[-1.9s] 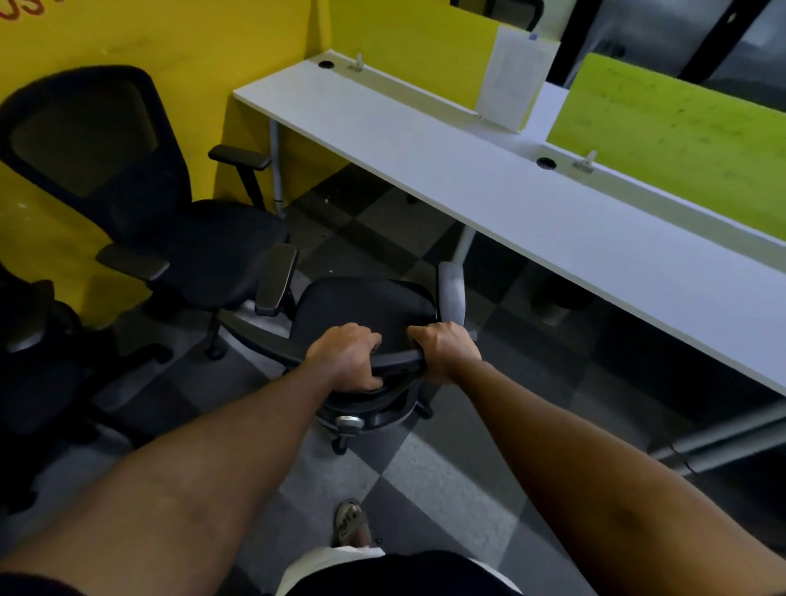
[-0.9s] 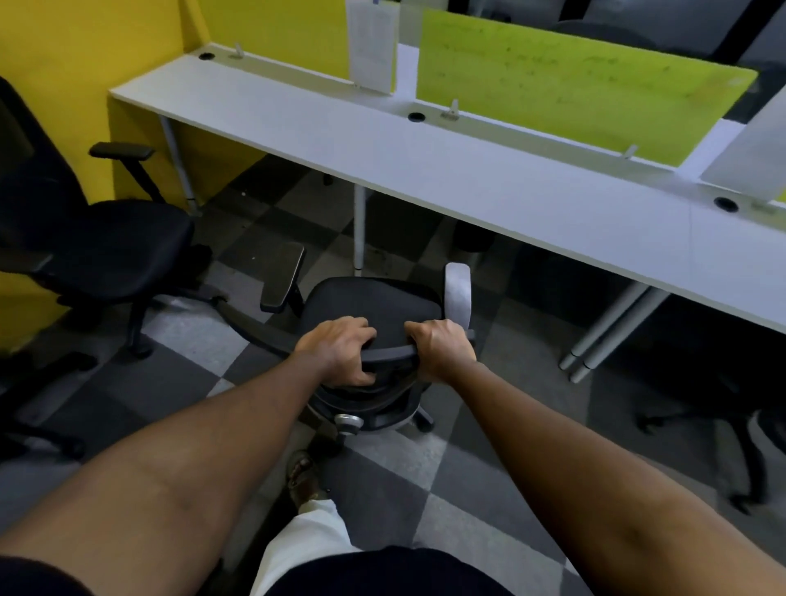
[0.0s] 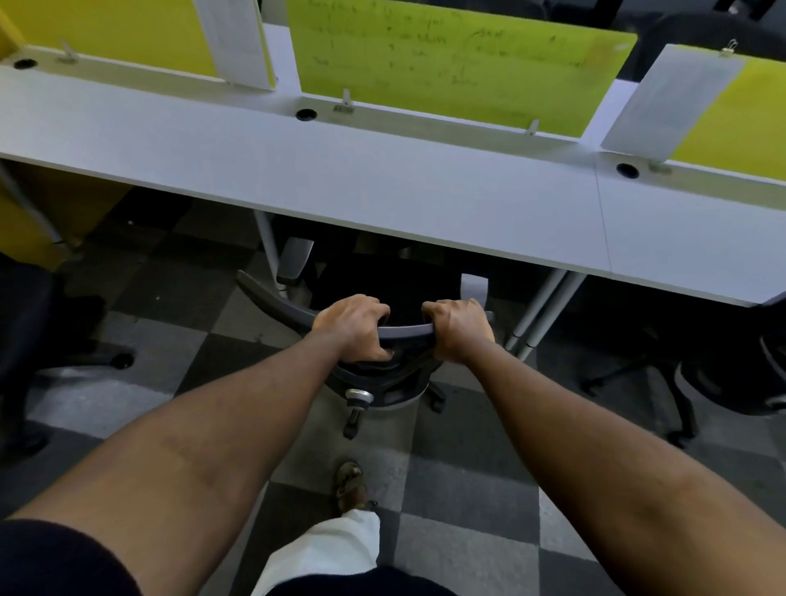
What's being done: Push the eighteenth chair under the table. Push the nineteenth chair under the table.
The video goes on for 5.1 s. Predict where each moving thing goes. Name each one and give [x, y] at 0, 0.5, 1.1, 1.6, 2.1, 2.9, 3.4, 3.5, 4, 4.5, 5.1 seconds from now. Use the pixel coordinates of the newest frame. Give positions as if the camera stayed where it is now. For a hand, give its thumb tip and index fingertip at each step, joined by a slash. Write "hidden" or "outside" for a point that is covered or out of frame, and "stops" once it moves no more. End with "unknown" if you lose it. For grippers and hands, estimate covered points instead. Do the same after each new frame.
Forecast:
black mesh office chair: [383, 332] [397, 274] [423, 243] [429, 256] [403, 269] [255, 261] hidden hidden hidden hidden hidden
left hand: [396, 356]/[381, 332] [412, 290]/[399, 267] [438, 255]/[417, 232] [439, 260]/[403, 219] [323, 270]/[264, 231] outside outside outside outside outside outside
right hand: [435, 340]/[432, 325] [450, 282]/[446, 269] [463, 255]/[462, 242] [450, 265]/[448, 229] [336, 273]/[322, 209] outside outside outside outside outside outside

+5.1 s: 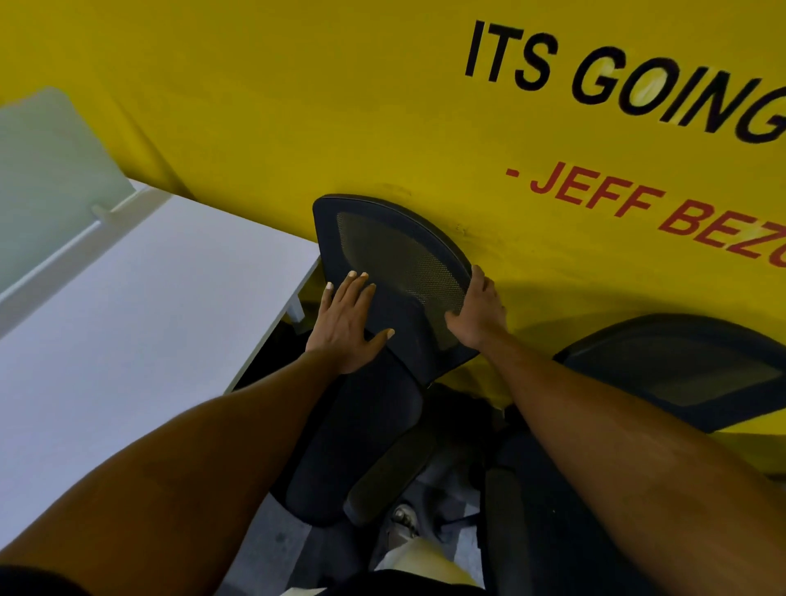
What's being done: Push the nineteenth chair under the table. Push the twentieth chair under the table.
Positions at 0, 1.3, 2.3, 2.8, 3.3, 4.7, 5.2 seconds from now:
black mesh office chair: [378, 356] [381, 417] [380, 478] [368, 499] [310, 500] [196, 509] [218, 435]
left hand: [393, 324]/[371, 282] [376, 542]/[340, 479] outside outside outside [158, 555]/[28, 550] [350, 444]/[313, 389]
right hand: [448, 312]/[479, 268] [456, 454]/[455, 462] [474, 535]/[483, 486] [453, 530]/[458, 478] [374, 486]/[368, 445] [212, 486]/[184, 411] [402, 424]/[416, 361]

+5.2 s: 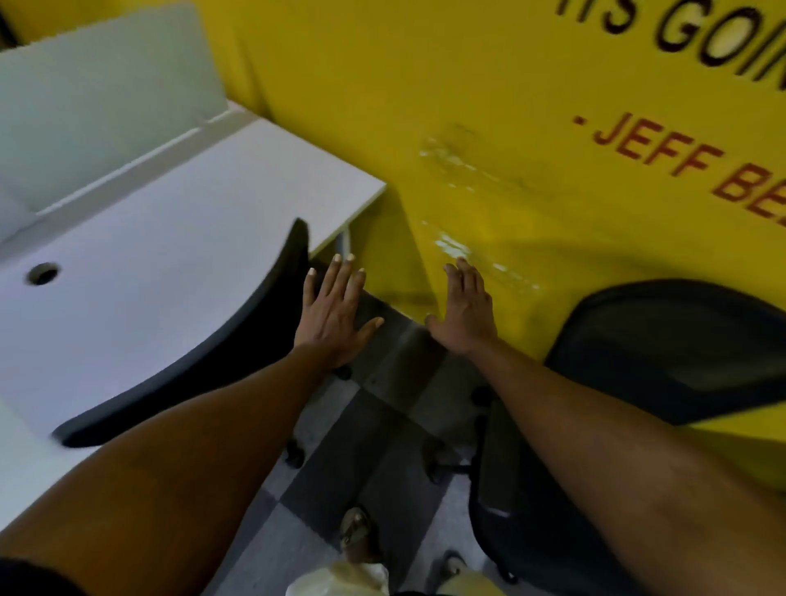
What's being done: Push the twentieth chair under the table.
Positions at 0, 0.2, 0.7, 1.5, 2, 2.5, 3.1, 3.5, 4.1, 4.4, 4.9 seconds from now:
black mesh office chair: [614, 430] [614, 430] [663, 419] [664, 423] [621, 428] [590, 482] outside outside outside outside outside
left hand: [391, 315]/[369, 266] [470, 317]/[461, 267] [551, 311]/[551, 264] [556, 314]/[548, 268] [516, 347]/[520, 295] [530, 419]/[571, 355] outside/[598, 534] outside outside outside outside
right hand: [435, 319]/[458, 270] [514, 327]/[547, 288] [627, 279]/[665, 299] [616, 290]/[687, 308] [542, 357]/[605, 332] [561, 523]/[587, 474] outside outside outside outside outside

